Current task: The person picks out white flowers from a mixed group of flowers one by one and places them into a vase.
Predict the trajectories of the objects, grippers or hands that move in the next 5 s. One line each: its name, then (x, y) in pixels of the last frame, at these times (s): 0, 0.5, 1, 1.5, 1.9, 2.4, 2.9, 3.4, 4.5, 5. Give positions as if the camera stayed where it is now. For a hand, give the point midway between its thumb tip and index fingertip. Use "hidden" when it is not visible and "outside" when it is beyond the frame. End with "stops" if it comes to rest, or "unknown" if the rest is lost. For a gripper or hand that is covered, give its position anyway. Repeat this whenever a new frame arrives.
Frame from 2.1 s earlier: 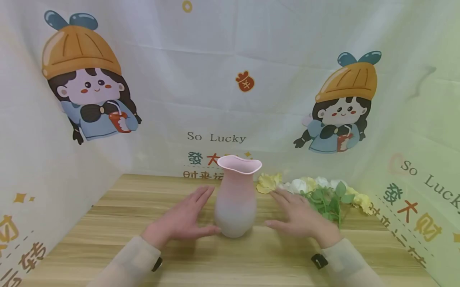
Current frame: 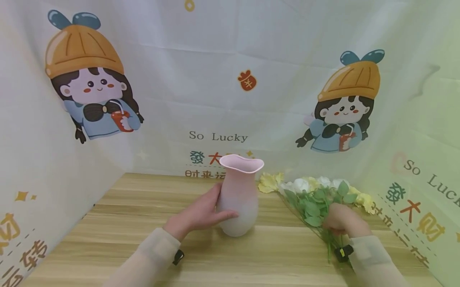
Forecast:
white rose with leafy stem: (312, 203) (314, 201) (314, 197) (315, 190) (315, 182) (316, 174) (317, 167) (319, 165) (322, 154) (322, 143)
right hand: (316, 222) (315, 220) (317, 216) (315, 207) (312, 201) (310, 192) (309, 183) (309, 180) (311, 170) (310, 164)

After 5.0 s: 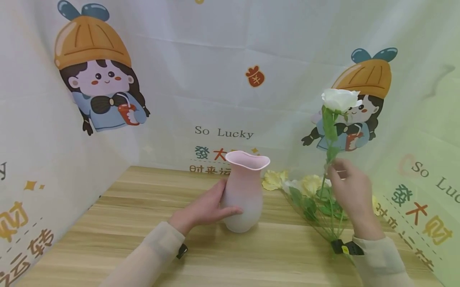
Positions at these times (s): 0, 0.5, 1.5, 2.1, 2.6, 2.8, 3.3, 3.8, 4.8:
white rose with leafy stem: (331, 142) (319, 127) (330, 116) (289, 122) (270, 125) (265, 127) (244, 139) (242, 152) (242, 152)
right hand: (317, 163) (304, 153) (284, 140) (260, 148) (252, 156) (251, 157) (248, 158) (251, 157) (258, 155)

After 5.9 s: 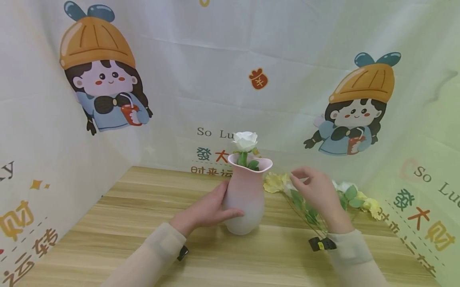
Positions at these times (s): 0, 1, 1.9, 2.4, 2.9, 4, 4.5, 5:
white rose with leafy stem: (303, 204) (303, 204) (306, 205) (309, 204) (311, 197) (305, 177) (304, 169) (306, 161)
right hand: (281, 173) (310, 211) (310, 220) (313, 219) (316, 210) (299, 191) (297, 182) (298, 177)

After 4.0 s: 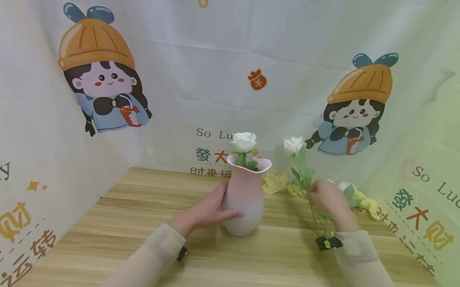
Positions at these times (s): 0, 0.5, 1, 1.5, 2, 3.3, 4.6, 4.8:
white rose with leafy stem: (304, 177) (303, 169) (304, 162) (309, 153) (300, 145) (366, 130) (277, 130) (274, 132)
right hand: (298, 191) (296, 182) (297, 177) (299, 169) (291, 164) (310, 142) (259, 151) (258, 152)

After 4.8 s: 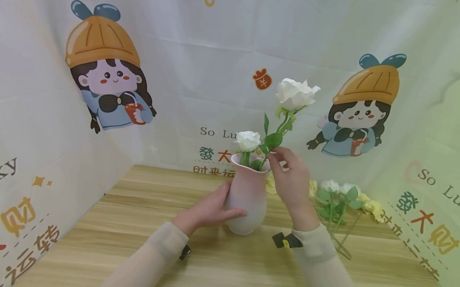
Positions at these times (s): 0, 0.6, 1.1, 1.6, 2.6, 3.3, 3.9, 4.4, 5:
white rose with leafy stem: (279, 132) (271, 130) (261, 135) (253, 148) (249, 151) stops
right hand: (262, 152) (260, 154) (255, 159) (255, 160) (259, 158) (274, 161) (296, 167) (308, 175) (317, 205)

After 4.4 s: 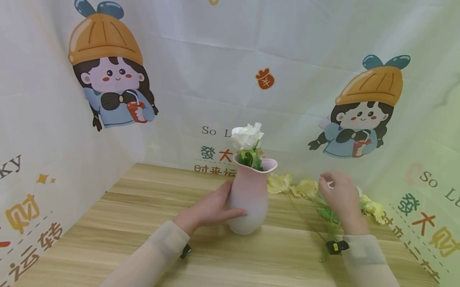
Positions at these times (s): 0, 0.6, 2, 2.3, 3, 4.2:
white rose with leafy stem: hidden (331, 202) (325, 202) (322, 194) (311, 183) (309, 153)
right hand: (309, 175) (318, 206) (319, 212) (319, 206) (307, 190) (301, 168)

